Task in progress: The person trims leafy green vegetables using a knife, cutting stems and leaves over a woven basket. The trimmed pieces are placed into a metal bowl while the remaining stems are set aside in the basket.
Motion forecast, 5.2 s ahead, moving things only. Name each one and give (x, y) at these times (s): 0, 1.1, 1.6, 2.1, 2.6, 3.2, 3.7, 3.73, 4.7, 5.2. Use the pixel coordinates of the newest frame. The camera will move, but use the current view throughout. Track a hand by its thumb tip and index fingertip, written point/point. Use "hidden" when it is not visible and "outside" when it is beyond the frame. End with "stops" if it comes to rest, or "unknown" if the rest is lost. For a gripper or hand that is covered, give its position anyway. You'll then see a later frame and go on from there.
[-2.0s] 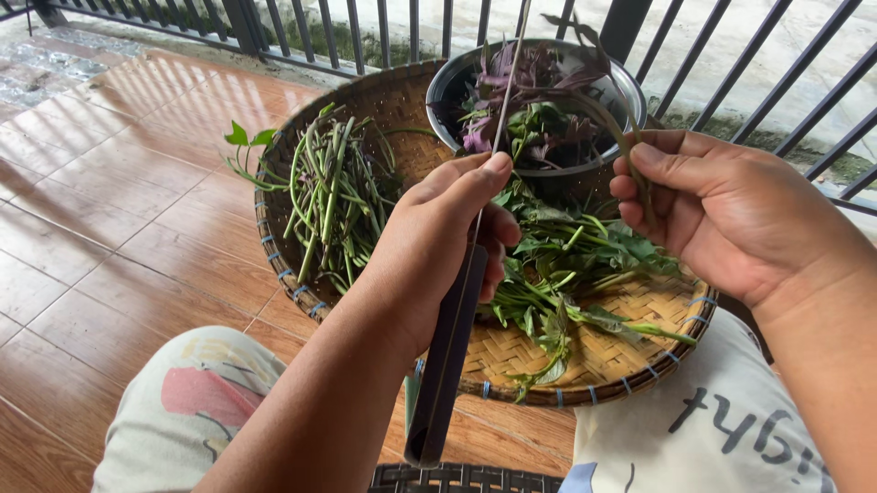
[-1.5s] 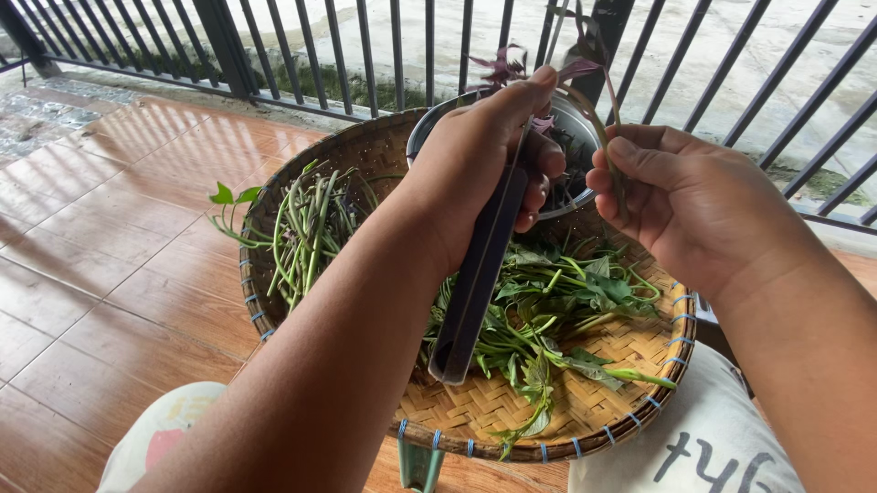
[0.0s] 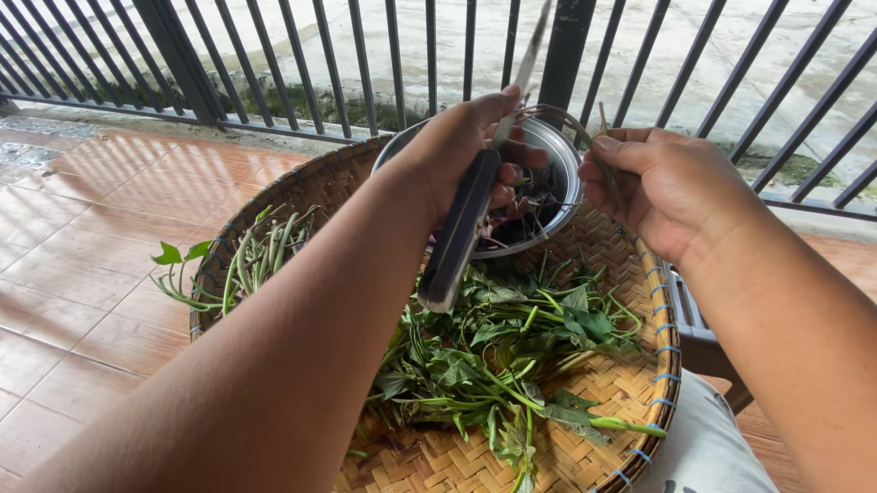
knife with dark handle: (489, 155) (513, 180) (512, 181) (514, 171) (503, 154) (518, 156) (506, 170) (501, 167) (342, 229) (221, 304)
purple-leaved sprig: (575, 127) (550, 156) (543, 146) (551, 147) (569, 160) (569, 169) (574, 193) (573, 194) (421, 210) (298, 256)
left hand: (515, 92)/(522, 132) (547, 119)/(545, 158) (537, 123)/(538, 144) (545, 117)/(530, 145) (532, 107)/(530, 147) (543, 121)/(536, 152) (541, 136)/(521, 165) (538, 135)/(519, 167) (355, 166)/(369, 203) (210, 240)/(238, 260)
right hand: (605, 136)/(596, 139) (562, 137)/(552, 145) (554, 142)/(553, 151) (564, 138)/(554, 144) (580, 148)/(571, 156) (563, 150)/(558, 161) (560, 172)/(551, 179) (564, 171)/(555, 179) (434, 160)/(431, 156) (297, 195)/(302, 196)

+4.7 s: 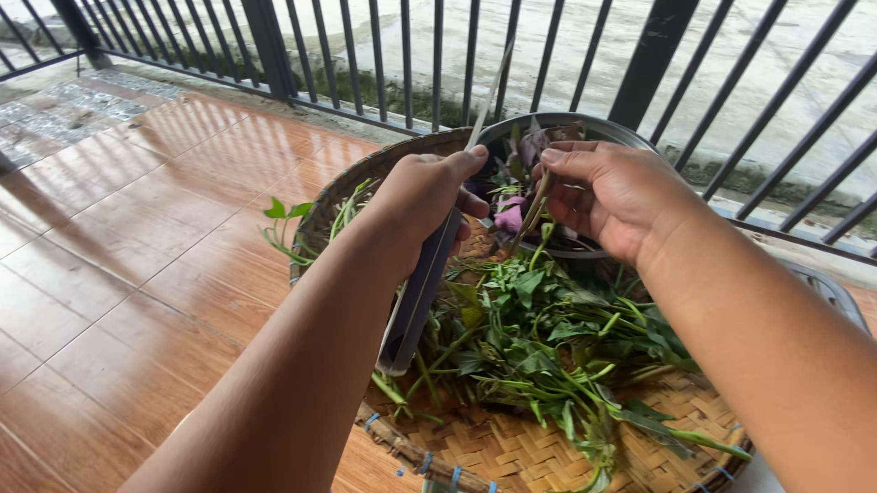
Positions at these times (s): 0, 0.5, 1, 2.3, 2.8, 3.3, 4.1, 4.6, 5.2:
knife with dark handle: (454, 205) (336, 255) (322, 262) (474, 345) (440, 350) (448, 357) (492, 377) (495, 383) (499, 364)
purple-leaved sprig: (539, 199) (431, 219) (373, 226) (398, 232) stops
bunch of green leafy vegetables: (548, 336) (548, 336) (548, 336) (548, 336) (577, 291) (602, 283) (601, 301) (606, 341) (606, 341)
left hand: (482, 148)/(481, 186) (342, 195)/(354, 219) (333, 221)/(348, 230) (500, 311)/(488, 306) (464, 303)/(458, 304) (477, 310)/(466, 315) (527, 331)/(513, 333) (530, 339)/(515, 334) (526, 322)/(524, 314)
right hand: (551, 155)/(547, 151) (418, 168)/(419, 170) (366, 230)/(356, 194) (532, 430)/(537, 340) (619, 338)/(620, 291) (655, 308)/(667, 277) (631, 303)/(669, 249) (710, 251)/(632, 276) (640, 345)/(656, 325)

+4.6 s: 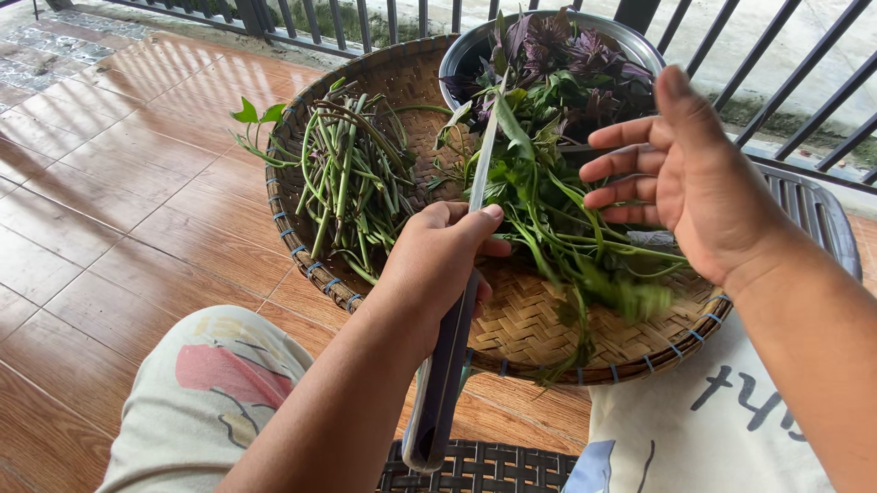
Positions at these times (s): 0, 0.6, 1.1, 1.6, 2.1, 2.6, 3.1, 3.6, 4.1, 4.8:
knife with dark handle: (466, 263) (467, 239) (494, 205) (546, 122) (603, 45) (579, 42) (574, 8) outside outside (596, 33)
green-leaved sprig: hidden (587, 219) (665, 44) outside outside outside outside outside (655, 1) (645, 26)
left hand: (496, 210)/(486, 219) (490, 188)/(492, 193) (520, 149)/(519, 150) (595, 32)/(591, 58) outside/(656, 3) outside/(604, 6) outside outside outside outside/(620, 24)
right hand: (672, 93)/(599, 146) (610, 227)/(626, 209) (681, 109)/(677, 110) (683, 63)/(672, 77) (674, 18)/(667, 28) (657, 15)/(657, 22) (648, 27)/(653, 27) outside outside (642, 13)/(641, 11)

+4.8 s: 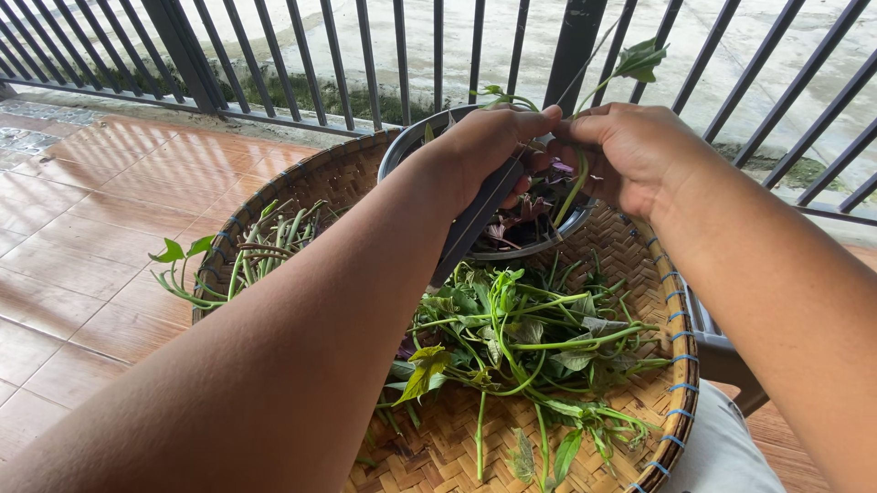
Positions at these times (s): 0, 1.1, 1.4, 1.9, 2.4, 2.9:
knife with dark handle: (529, 148) (528, 152) (524, 153) (502, 152) (411, 187) (232, 261)
green-leaved sprig: (575, 137) (586, 162) (594, 166) (583, 179) (507, 181) (367, 211)
left hand: (558, 110)/(552, 137) (567, 108)/(561, 150) (558, 114)/(545, 144) (535, 114)/(532, 144) (420, 127)/(430, 155) (209, 186)/(250, 202)
right hand: (571, 126)/(570, 124) (568, 142)/(566, 138) (562, 141)/(560, 135) (567, 135)/(564, 136) (509, 115)/(506, 108) (333, 160)/(337, 154)

